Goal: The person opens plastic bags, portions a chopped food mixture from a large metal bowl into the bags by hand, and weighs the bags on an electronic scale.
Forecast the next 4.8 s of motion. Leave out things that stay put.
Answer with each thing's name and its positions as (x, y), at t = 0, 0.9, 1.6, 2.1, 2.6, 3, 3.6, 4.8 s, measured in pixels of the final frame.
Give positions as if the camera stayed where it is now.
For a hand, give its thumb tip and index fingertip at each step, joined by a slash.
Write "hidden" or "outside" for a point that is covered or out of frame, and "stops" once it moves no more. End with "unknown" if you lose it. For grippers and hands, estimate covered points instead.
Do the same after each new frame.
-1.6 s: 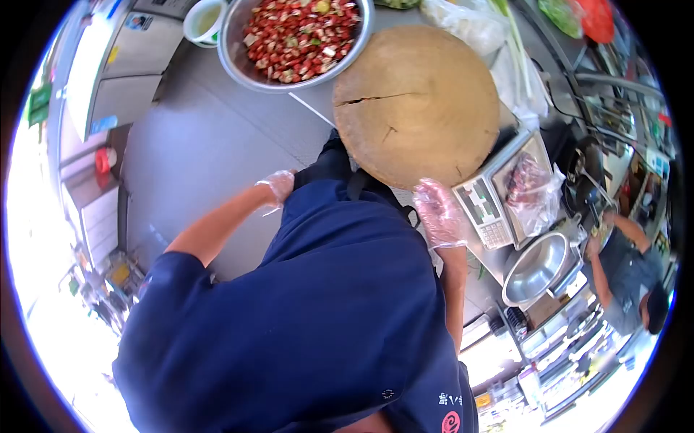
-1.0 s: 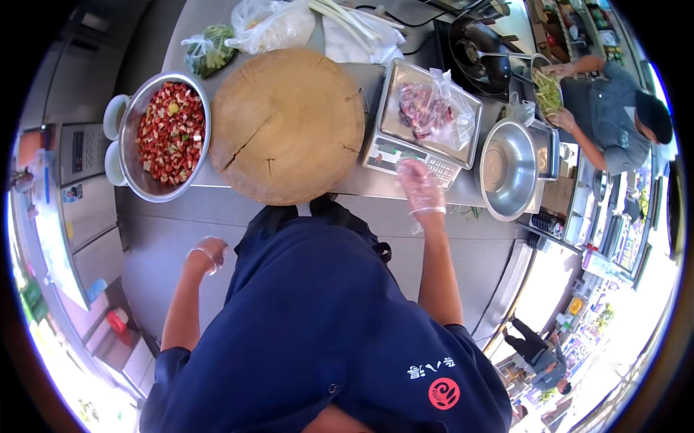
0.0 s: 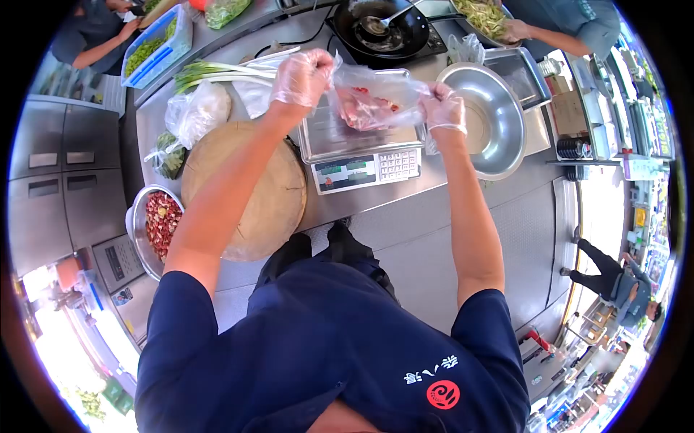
clear plastic bag of chopped food: (371, 103) (356, 74) (480, 117) (470, 142) (477, 140) stops
left hand: (329, 67)/(332, 68) (299, 16)/(303, 19) (473, 90)/(478, 89) (398, 143)/(403, 128) (183, 261)/(184, 258) (173, 261)/(174, 258) (190, 225)/(193, 222) (230, 107)/(232, 103)
right hand: (421, 95)/(418, 89) (425, 50)/(425, 52) (501, 122)/(500, 119) (496, 157)/(506, 143) (244, 168)/(244, 162) (239, 113)/(245, 106) (259, 95)/(263, 91) (254, 88)/(255, 89)

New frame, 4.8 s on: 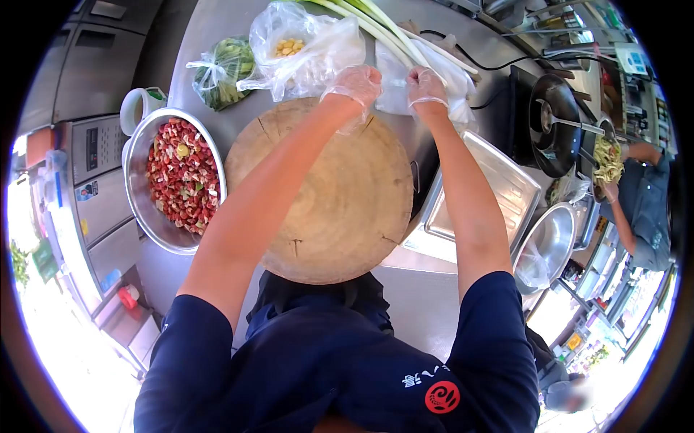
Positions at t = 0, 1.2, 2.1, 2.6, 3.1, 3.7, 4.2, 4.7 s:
empty translucent plastic bag: (418, 78) (441, 58) (213, 221) (170, 225) (161, 226) (179, 235) (189, 232) (186, 233)
left hand: (375, 89)/(376, 81) (383, 114)/(385, 103) (184, 239)/(185, 235) (150, 241)/(151, 230) (138, 249)/(145, 242) (157, 251)/(161, 250) (147, 247)/(147, 234) (152, 241)/(160, 240)
right hand: (409, 79)/(407, 79) (479, 55)/(481, 58) (235, 230)/(232, 227) (153, 231)/(161, 238) (152, 246)/(157, 244) (160, 252)/(164, 249) (164, 249)/(162, 244) (162, 245)/(166, 246)

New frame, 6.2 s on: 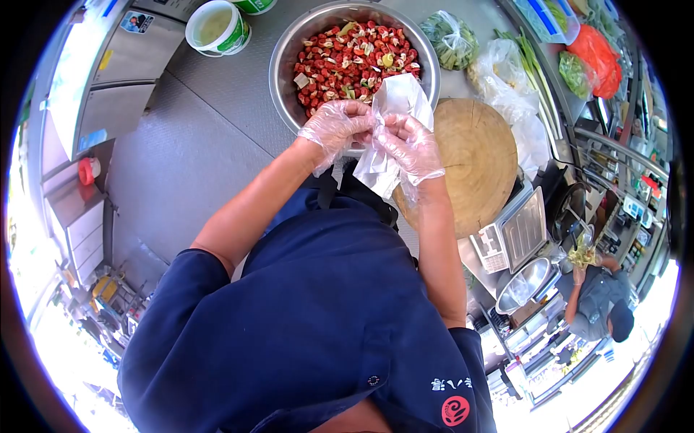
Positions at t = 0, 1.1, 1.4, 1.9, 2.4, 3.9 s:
empty translucent plastic bag: (390, 130) (390, 140) (407, 125) (416, 133) (420, 153) (407, 119)
left hand: (373, 122)/(373, 120) (377, 124)/(375, 128) (384, 129)/(379, 132) (378, 127)/(376, 128) (388, 134)/(400, 112) (375, 120)/(370, 108)

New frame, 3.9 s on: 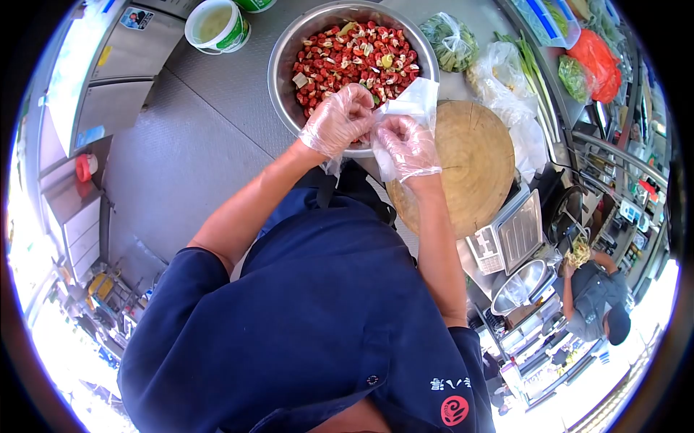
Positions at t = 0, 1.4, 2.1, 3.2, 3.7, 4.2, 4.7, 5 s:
empty translucent plastic bag: (406, 121) (412, 128) (408, 132) (413, 127) (415, 129) (402, 131) (389, 140) (382, 138)
left hand: (373, 121)/(369, 109) (379, 122)/(378, 123) (377, 127)/(379, 128) (379, 128)/(379, 128) (376, 127)/(374, 127) (373, 128)/(373, 130) (370, 123)/(366, 127) (365, 120)/(362, 128)
right hand: (380, 130)/(379, 132) (390, 118)/(392, 116) (388, 129)/(390, 128) (387, 129)/(389, 125) (396, 131)/(397, 127) (389, 132)/(390, 131) (382, 126)/(383, 126) (372, 122)/(372, 129)

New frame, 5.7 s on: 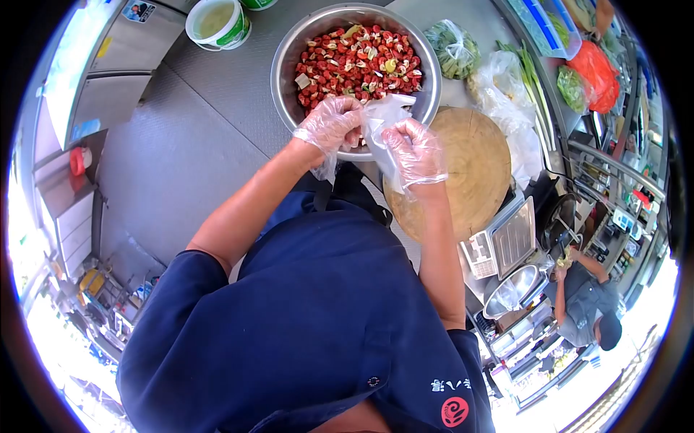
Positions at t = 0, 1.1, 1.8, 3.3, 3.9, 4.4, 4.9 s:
empty translucent plastic bag: (386, 130) (415, 118) (410, 127) (413, 131) (444, 164) (460, 140) (450, 150)
left hand: (364, 111)/(363, 119) (382, 125)/(379, 125) (378, 126)/(385, 129) (378, 119)/(378, 111) (414, 161)/(428, 147) (441, 164)/(442, 148) (440, 154)/(432, 148)
right hand: (385, 135)/(387, 139) (376, 141)/(379, 139) (395, 131)/(394, 132) (386, 146)/(385, 144) (461, 164)/(454, 159) (449, 146)/(458, 137) (462, 141)/(453, 140)

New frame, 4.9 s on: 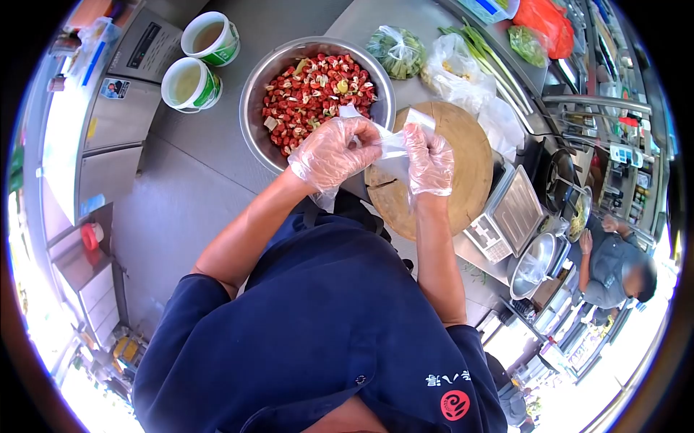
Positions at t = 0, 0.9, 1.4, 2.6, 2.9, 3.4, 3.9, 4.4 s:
empty translucent plastic bag: (393, 143) (371, 116) (383, 173) (420, 148) (434, 160) (468, 161) (471, 172) (460, 163)
left hand: (381, 149)/(376, 147) (351, 108)/(352, 102) (388, 137)/(383, 136) (398, 152)/(408, 127) (422, 173)/(433, 150) (470, 181)/(478, 175) (449, 185)/(443, 183) (453, 180)/(463, 177)
right hand: (401, 131)/(395, 134) (454, 136)/(423, 118) (456, 138)/(412, 120) (447, 166)/(464, 145) (436, 173)/(438, 166) (473, 198)/(470, 198) (464, 208)/(475, 200) (441, 201)/(450, 187)

